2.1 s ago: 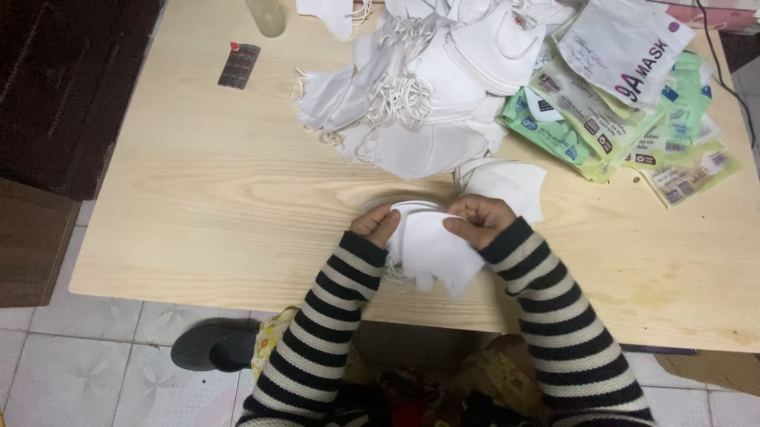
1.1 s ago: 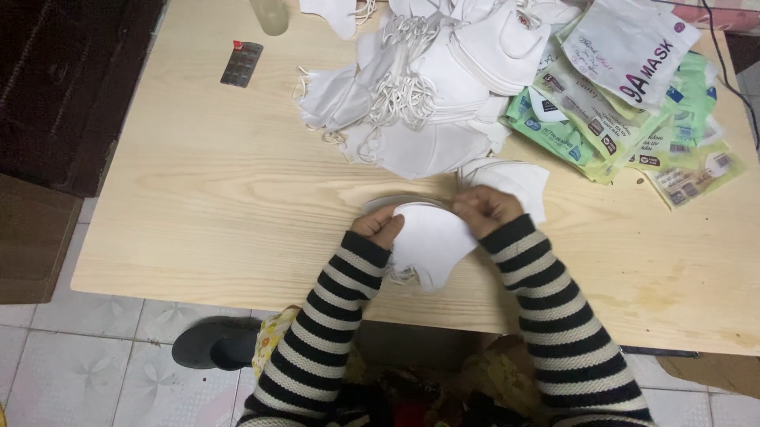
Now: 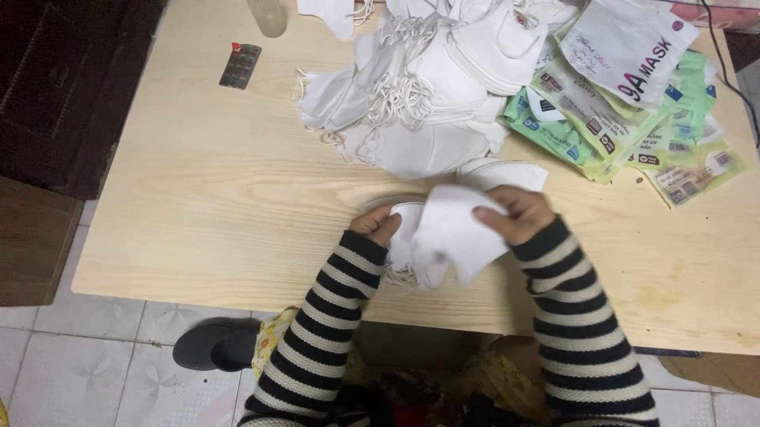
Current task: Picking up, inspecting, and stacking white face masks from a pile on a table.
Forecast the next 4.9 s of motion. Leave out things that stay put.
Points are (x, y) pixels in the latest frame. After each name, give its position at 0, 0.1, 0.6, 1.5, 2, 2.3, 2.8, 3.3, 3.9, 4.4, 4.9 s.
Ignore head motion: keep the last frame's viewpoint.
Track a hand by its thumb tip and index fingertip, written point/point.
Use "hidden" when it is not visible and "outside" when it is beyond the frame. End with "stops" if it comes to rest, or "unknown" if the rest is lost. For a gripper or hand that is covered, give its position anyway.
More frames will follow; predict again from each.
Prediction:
white face mask: (458, 230) (444, 238) (429, 244) (429, 238) hidden hidden hidden hidden hidden hidden hidden
white face mask: (508, 176) (508, 176) (508, 176) (499, 189) (422, 232) (414, 233) (416, 232) (433, 235) (431, 236) hidden hidden
white face mask: hidden hidden hidden hidden (507, 188) (507, 188) (507, 188) (497, 186) (505, 193) (421, 235) (417, 234)
right hand: (473, 212)/(479, 204) (456, 222)/(460, 214) (438, 225)/(443, 219) (510, 194)/(508, 182) (438, 232)/(432, 219) (429, 231)/(425, 212) (430, 232)/(425, 208) (496, 201)/(506, 188) (521, 202)/(520, 182) (434, 239)/(433, 222) (430, 238)/(425, 221)

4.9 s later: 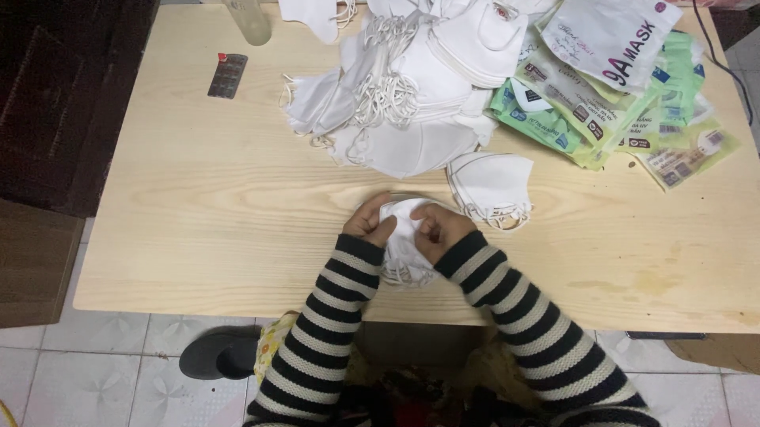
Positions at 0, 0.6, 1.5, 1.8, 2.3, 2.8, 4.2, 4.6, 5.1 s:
stack of white face masks: (408, 244) (418, 240) (414, 246) (408, 244) (420, 247) (410, 243) (428, 249) stops
white face mask: (406, 231) (423, 231) hidden hidden hidden hidden hidden hidden hidden
white face mask: (494, 183) (483, 181) (424, 229) (409, 232) (424, 241) (447, 269) (432, 249) stops
white face mask: hidden hidden (486, 183) (486, 183) (486, 183) (486, 183) (472, 192) (473, 190) (514, 197)
left hand: (395, 218)/(386, 195) (391, 220)/(381, 189) (389, 221)/(375, 192) (387, 222)/(373, 192) (399, 228)/(388, 191) (393, 227)/(381, 191) (400, 230)/(399, 207) stops
right hand: (421, 235)/(415, 219) (493, 195)/(492, 180) (451, 232)/(445, 209) (426, 236)/(422, 213) (442, 218)/(438, 201) (441, 250)/(431, 244) (480, 201)/(489, 188) (484, 198)/(486, 192) (518, 190)/(517, 174)

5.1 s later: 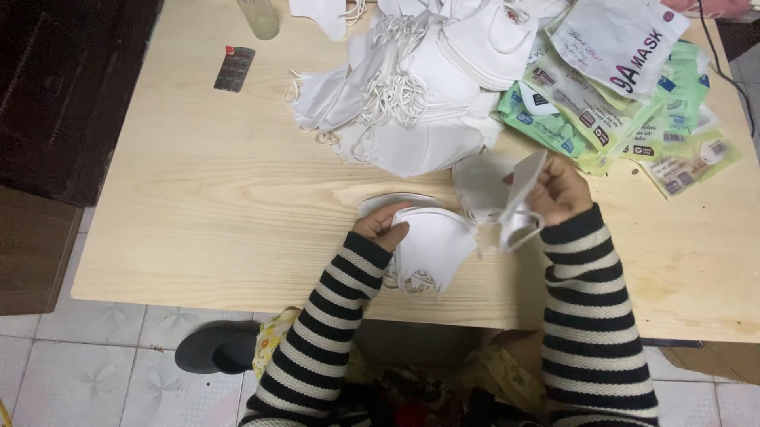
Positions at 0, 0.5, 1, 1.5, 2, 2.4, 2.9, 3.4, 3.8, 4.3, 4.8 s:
stack of white face masks: (431, 247) (423, 250) (424, 248) (429, 248) (428, 247) (418, 249) (415, 247) (420, 247) (429, 244) (428, 244) (417, 247)
white face mask: (522, 199) (426, 248) (425, 244) (435, 243) (434, 242) hidden hidden hidden hidden hidden hidden
white face mask: hidden (494, 185) (494, 185) (484, 186) (492, 186) (433, 238) (417, 242) (417, 238) (434, 240) (435, 240) hidden
white face mask: hidden hidden hidden hidden hidden (491, 182) (491, 182) (491, 182) (491, 182) (484, 181) (440, 227)
left hand: (407, 226)/(408, 204) (405, 218)/(406, 200) (407, 222)/(404, 199) (403, 224)/(401, 202) (403, 223)/(400, 201) (401, 223)/(398, 202) (398, 215)/(398, 201) (407, 228)/(402, 200) (397, 225)/(387, 193) stops
right hand: (526, 193)/(525, 177) (436, 228)/(436, 217) (438, 221)/(438, 214) (486, 201)/(495, 187) (505, 189)/(505, 186) (453, 238)/(452, 226) (430, 246)/(428, 238) (430, 236)/(426, 228) (481, 202)/(487, 187) (487, 202)/(491, 185) (465, 236)/(453, 214)

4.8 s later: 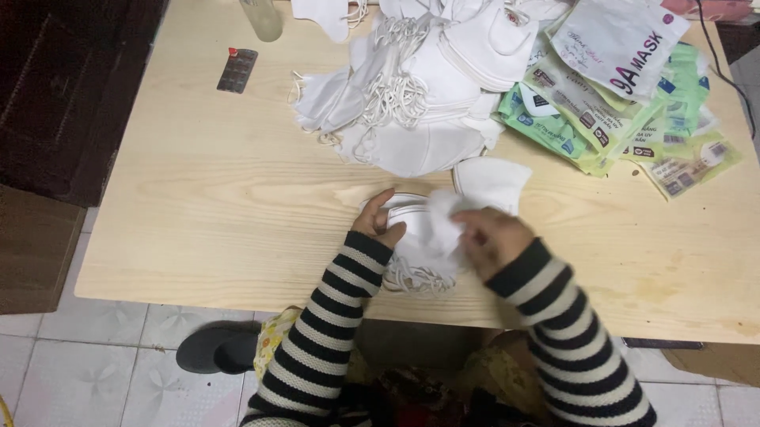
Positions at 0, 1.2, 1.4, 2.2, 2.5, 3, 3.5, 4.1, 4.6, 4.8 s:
white face mask: (439, 225) (435, 237) (441, 241) (438, 237) hidden hidden hidden hidden hidden hidden
white face mask: (493, 181) (493, 181) (485, 182) (483, 190) (427, 231) (431, 234) (437, 234) (433, 232) hidden hidden
white face mask: hidden hidden hidden hidden (490, 181) (490, 181) (482, 186) (471, 197) (427, 225) (426, 228)
left hand: (400, 225)/(389, 194) (410, 232)/(406, 204) (410, 231)/(414, 212) (406, 228)/(415, 219) (395, 203)/(405, 214) (402, 223)/(402, 217) (402, 225)/(403, 220) (398, 218)/(399, 217) (397, 208)/(400, 215) (402, 218)/(402, 216)
right hand: (466, 236)/(453, 214) (467, 209)/(464, 196) (478, 214)/(483, 187) (500, 193)/(500, 184) (448, 229)/(452, 226) (463, 217)/(462, 206) (488, 205)/(491, 191) (484, 210)/(485, 194) (437, 256)/(438, 250) (435, 253)/(430, 243)

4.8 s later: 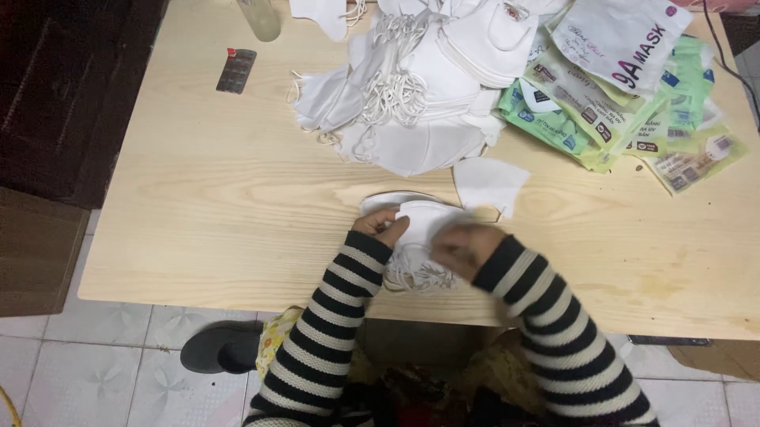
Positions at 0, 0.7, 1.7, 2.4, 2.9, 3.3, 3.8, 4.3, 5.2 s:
stack of white face masks: (419, 246) (429, 246) (421, 250) (426, 246) (410, 246) (448, 178) (450, 162) stops
white face mask: (490, 184) (481, 182) (429, 229) (354, 184) (347, 183) (355, 190) (408, 219) (413, 221) (396, 215)
white face mask: hidden hidden hidden hidden hidden hidden (463, 177) (469, 174) (454, 226)
left hand: (402, 217)/(401, 216) (401, 220)/(402, 220) (407, 212)/(405, 209) (313, 186)/(316, 185) (302, 183)/(308, 183) (317, 184)/(318, 183) (384, 201)/(389, 199) (391, 204)/(396, 201) (389, 203)/(397, 201)
right hand: (435, 252)/(430, 242) (486, 200)/(486, 190) (443, 241)/(446, 235) (426, 230)/(440, 188) (406, 235)/(414, 190) (459, 183)/(479, 141) (465, 178)/(476, 150) (470, 184)/(479, 161) (459, 214)/(468, 198)

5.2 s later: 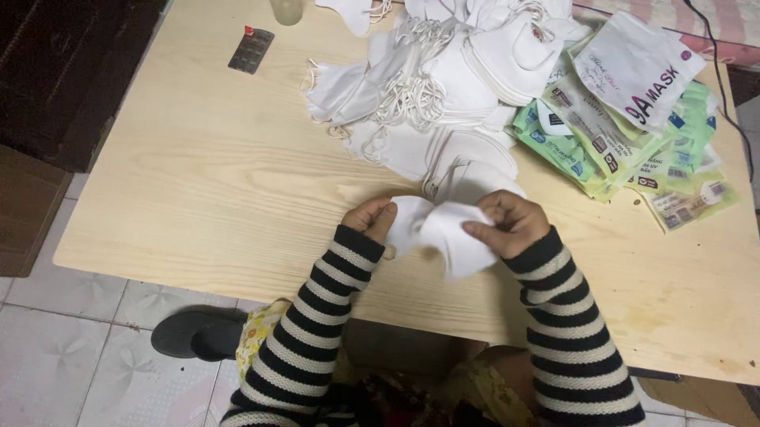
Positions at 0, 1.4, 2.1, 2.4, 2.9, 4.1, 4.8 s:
white face mask: (458, 238) (425, 238) (419, 235) hidden hidden hidden hidden
white face mask: (477, 184) (479, 194) (480, 229) (438, 250) (430, 251) (427, 241) (424, 238)
white face mask: hidden hidden hidden (492, 193) (492, 193) (476, 195) (490, 194)
left hand: (396, 207)/(403, 207) (406, 218)/(406, 212) (403, 214)/(405, 210) (410, 216)/(415, 213) (411, 222)/(416, 216) (407, 221)/(409, 217) (404, 217)/(405, 212)
right hand: (464, 227)/(475, 213) (479, 206)/(499, 173) (499, 194)/(505, 186) (443, 215)/(450, 209) (432, 216)/(439, 212) (472, 207)/(495, 171) (528, 180)/(530, 178)

